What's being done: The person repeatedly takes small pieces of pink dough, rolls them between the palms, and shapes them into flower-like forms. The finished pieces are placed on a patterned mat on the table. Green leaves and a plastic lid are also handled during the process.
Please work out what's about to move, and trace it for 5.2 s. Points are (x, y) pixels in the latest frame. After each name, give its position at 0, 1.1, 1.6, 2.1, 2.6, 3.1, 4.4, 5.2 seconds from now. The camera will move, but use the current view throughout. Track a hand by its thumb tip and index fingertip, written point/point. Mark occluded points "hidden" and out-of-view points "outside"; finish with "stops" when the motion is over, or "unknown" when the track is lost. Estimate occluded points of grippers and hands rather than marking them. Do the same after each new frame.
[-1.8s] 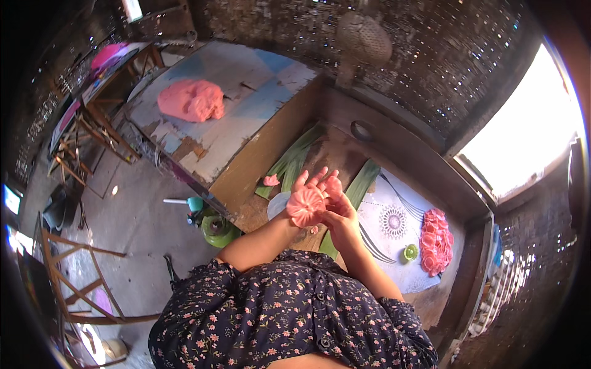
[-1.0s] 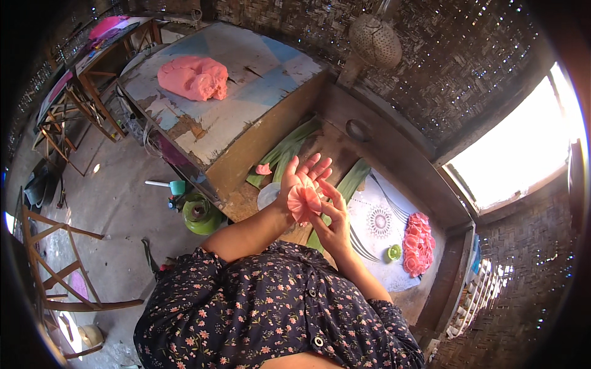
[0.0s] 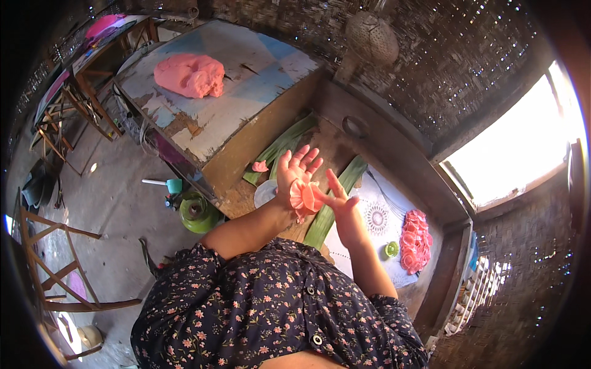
pink dough flower: (305, 197) (316, 199) (324, 192) (326, 191) (414, 208) (431, 227) hidden hidden
pink dough piece: hidden hidden hidden hidden (288, 193) (288, 193) (281, 192) (328, 206)
left hand: (288, 151)/(307, 148) (311, 177)/(329, 155) (297, 169)/(314, 179) (306, 179)/(311, 175) (251, 183)/(257, 180) (171, 216)/(172, 215) (256, 184)/(253, 175) (262, 170)/(262, 164)
right hand: (347, 200)/(310, 193) (315, 204)/(324, 179) (337, 189)/(337, 178) (333, 193)/(341, 173) (416, 207)/(429, 202) (440, 224)/(445, 226) (285, 197)/(283, 191) (337, 207)/(330, 199)

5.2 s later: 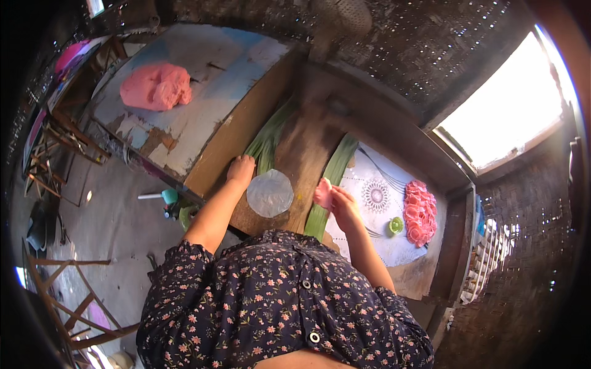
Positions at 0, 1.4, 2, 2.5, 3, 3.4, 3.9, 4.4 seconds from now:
pink dough piece: (322, 193) hidden (317, 161) hidden hidden hidden hidden hidden
left hand: (251, 166)/(250, 160) (237, 168)/(240, 162) (302, 139)/(298, 99) (291, 145)/(327, 113) (301, 125)/(329, 97) (322, 132)/(344, 104) (351, 137)/(368, 112) (343, 138)/(359, 119)
right hand: (332, 192)/(324, 185) (344, 188)/(339, 186) (295, 209)/(337, 131) (280, 231)/(322, 111) (321, 224)/(358, 112) (340, 174)/(358, 102) (371, 176)/(389, 105) (344, 185)/(369, 115)

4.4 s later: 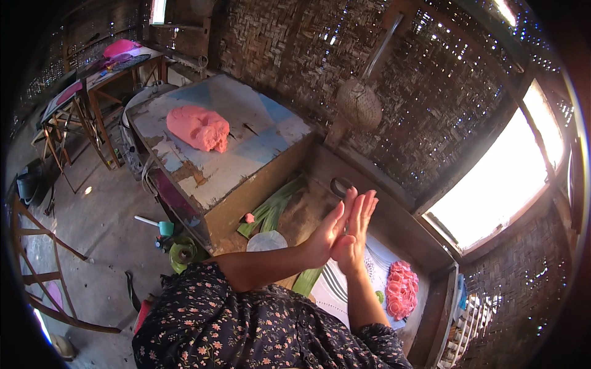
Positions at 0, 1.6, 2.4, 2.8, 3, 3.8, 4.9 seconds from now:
pink dough piece: hidden (331, 266) (324, 264) (325, 268) (314, 256) (318, 272) (322, 259)
round clear plastic sheet: (267, 244) (267, 244) (269, 253) (290, 234) (296, 239) (316, 260) (314, 252)
left hand: (343, 209)/(357, 197) (322, 227)/(344, 240) (285, 232)/(273, 219) (291, 236)/(289, 234) (299, 234)/(299, 235) (292, 308)/(302, 304) (293, 315)/(297, 318)
right hand: (339, 241)/(365, 194) (349, 235)/(353, 212) (324, 261)/(327, 257) (323, 268)/(327, 262) (309, 258)/(315, 251) (316, 268)/(316, 264) (319, 259)/(332, 251)

